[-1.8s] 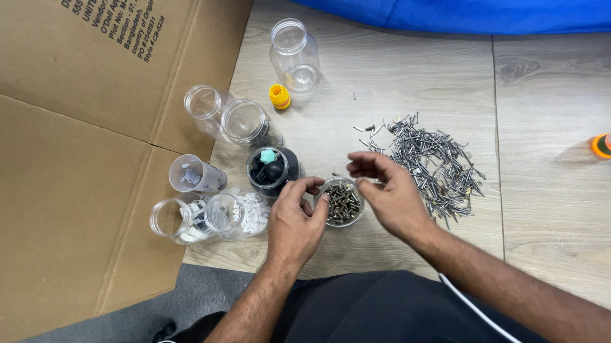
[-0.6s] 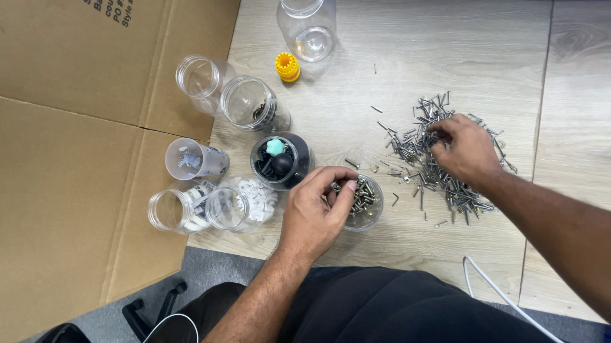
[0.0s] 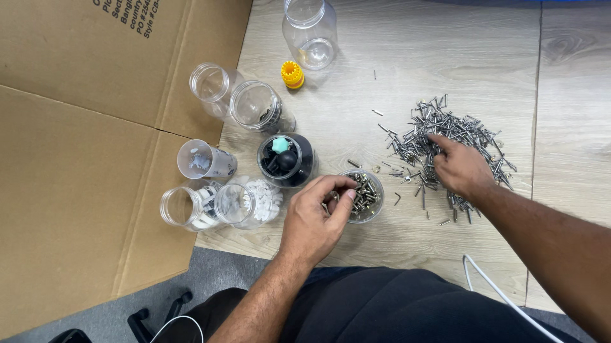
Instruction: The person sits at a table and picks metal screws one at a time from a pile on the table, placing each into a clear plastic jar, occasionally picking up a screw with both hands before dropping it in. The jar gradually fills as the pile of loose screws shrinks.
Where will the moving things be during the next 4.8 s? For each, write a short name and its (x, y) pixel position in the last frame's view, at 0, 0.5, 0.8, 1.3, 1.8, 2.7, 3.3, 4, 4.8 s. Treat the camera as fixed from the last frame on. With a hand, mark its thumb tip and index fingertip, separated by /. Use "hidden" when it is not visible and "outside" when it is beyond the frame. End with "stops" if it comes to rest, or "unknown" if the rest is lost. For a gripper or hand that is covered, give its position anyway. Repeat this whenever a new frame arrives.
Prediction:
small bunch of metal screws: hidden hidden hidden (457, 124) (453, 129) (434, 126) (469, 123) (428, 126) (446, 106)
right hand: (444, 155)/(434, 133) (452, 173)/(445, 144) (450, 138)/(449, 119) (456, 126)/(461, 125) (452, 129)/(462, 129) (436, 137)/(432, 129) (469, 109)/(460, 117) (424, 135)/(429, 131) (448, 104)/(448, 105)

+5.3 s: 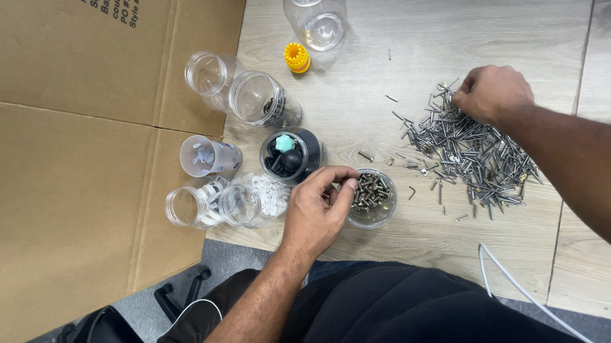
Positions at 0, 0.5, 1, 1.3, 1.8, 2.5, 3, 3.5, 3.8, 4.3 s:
small bunch of metal screws: (457, 98) (498, 143) (362, 191) (362, 190) (359, 190) (359, 195) (358, 190) (362, 187) (362, 185) (357, 187)
left hand: (352, 185)/(356, 177) (352, 184)/(346, 160) (378, 228)/(339, 159) (381, 230)/(341, 160) (385, 229)/(344, 161) (363, 214)/(359, 178) (367, 208)/(349, 187) (370, 199)/(369, 196) (373, 209)/(368, 207) (371, 199)/(368, 187)
right hand: (462, 95)/(470, 94) (507, 138)/(495, 140) (359, 197)/(364, 189) (365, 199)/(360, 194) (366, 197)/(355, 184) (363, 197)/(358, 186) (363, 187)/(361, 178) (367, 179)/(362, 171) (369, 175)/(366, 166) (364, 179)/(357, 171)

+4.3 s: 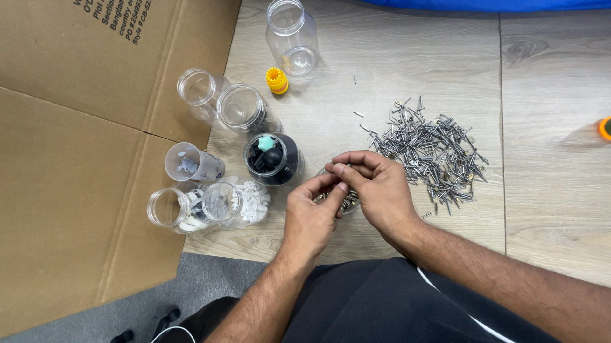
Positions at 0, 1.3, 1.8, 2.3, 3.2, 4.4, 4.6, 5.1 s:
few silver screws: hidden hidden hidden hidden (424, 177) (393, 167) (397, 169) (346, 181)
left hand: (346, 186)/(344, 179) (328, 182)/(327, 183) (322, 180)/(318, 177) (324, 181)/(321, 179) (327, 182)/(325, 181) (324, 183)/(322, 180) (322, 180)/(321, 178) (344, 182)/(343, 173)
right hand: (339, 168)/(334, 163) (347, 170)/(338, 161) (352, 186)/(343, 166) (377, 182)/(351, 171) (426, 178)/(425, 174) (392, 169)/(404, 177) (397, 169)/(406, 174) (350, 188)/(346, 183)

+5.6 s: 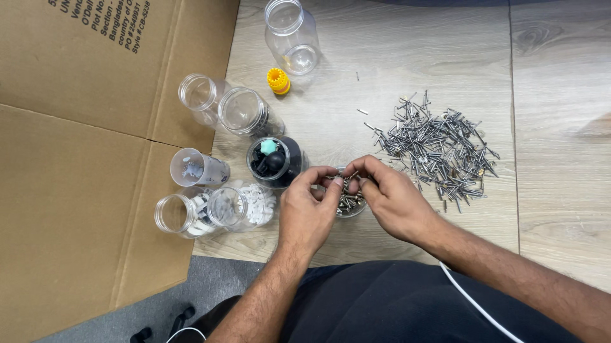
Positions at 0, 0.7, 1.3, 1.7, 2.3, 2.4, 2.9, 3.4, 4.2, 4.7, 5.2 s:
pinch of long metal screws: hidden hidden hidden (456, 181) (452, 183) (452, 184) (450, 181) (460, 168) (447, 164) (445, 165) (427, 149)
left hand: (339, 183)/(335, 176) (329, 181)/(322, 167) (328, 183)/(320, 164) (330, 184)/(323, 166) (332, 184)/(324, 168) (331, 184)/(325, 168) (331, 184)/(325, 167) (331, 182)/(325, 166) (334, 184)/(329, 169) (332, 185)/(327, 169) (337, 179)/(333, 164)
right hand: (361, 182)/(345, 177) (353, 185)/(328, 170) (428, 175)/(428, 164) (454, 187)/(465, 182) (447, 188)/(459, 185) (447, 188)/(458, 187) (453, 187)/(457, 183) (470, 173)/(462, 171) (444, 168)/(450, 167) (445, 170)/(450, 171) (428, 152)/(425, 156)

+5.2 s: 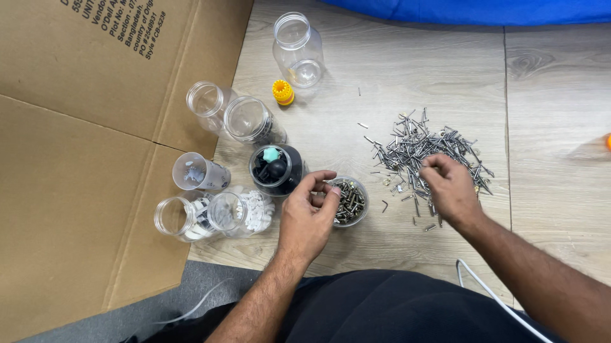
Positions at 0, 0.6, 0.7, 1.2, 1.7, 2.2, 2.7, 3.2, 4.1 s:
pinch of long metal screws: (423, 168) (348, 188) (354, 182) (343, 179) (342, 186) (343, 188) (332, 186) hidden hidden
left hand: (337, 191)/(334, 177) (343, 204)/(345, 183) (340, 204)/(339, 183) (332, 190)/(330, 177) (335, 186)/(340, 184) (336, 188)/(337, 188) (328, 188)/(325, 182) (328, 190)/(327, 182) (362, 220)/(342, 171)
right hand: (424, 171)/(422, 174) (355, 193)/(354, 188) (361, 185)/(352, 179) (352, 181)/(340, 169) (345, 192)/(336, 173) (345, 196)/(336, 178) (342, 191)/(333, 186) (349, 190)/(339, 183) (425, 278)/(407, 246)

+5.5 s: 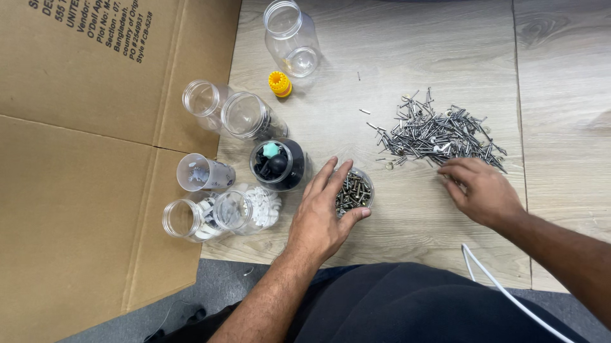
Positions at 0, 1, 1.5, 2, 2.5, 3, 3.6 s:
right hand: (443, 185)/(442, 172) (450, 162)/(458, 163) (444, 147)/(444, 143) (456, 154)/(446, 148) (463, 140)/(462, 145) (461, 142)/(455, 144) (453, 153)/(453, 151)

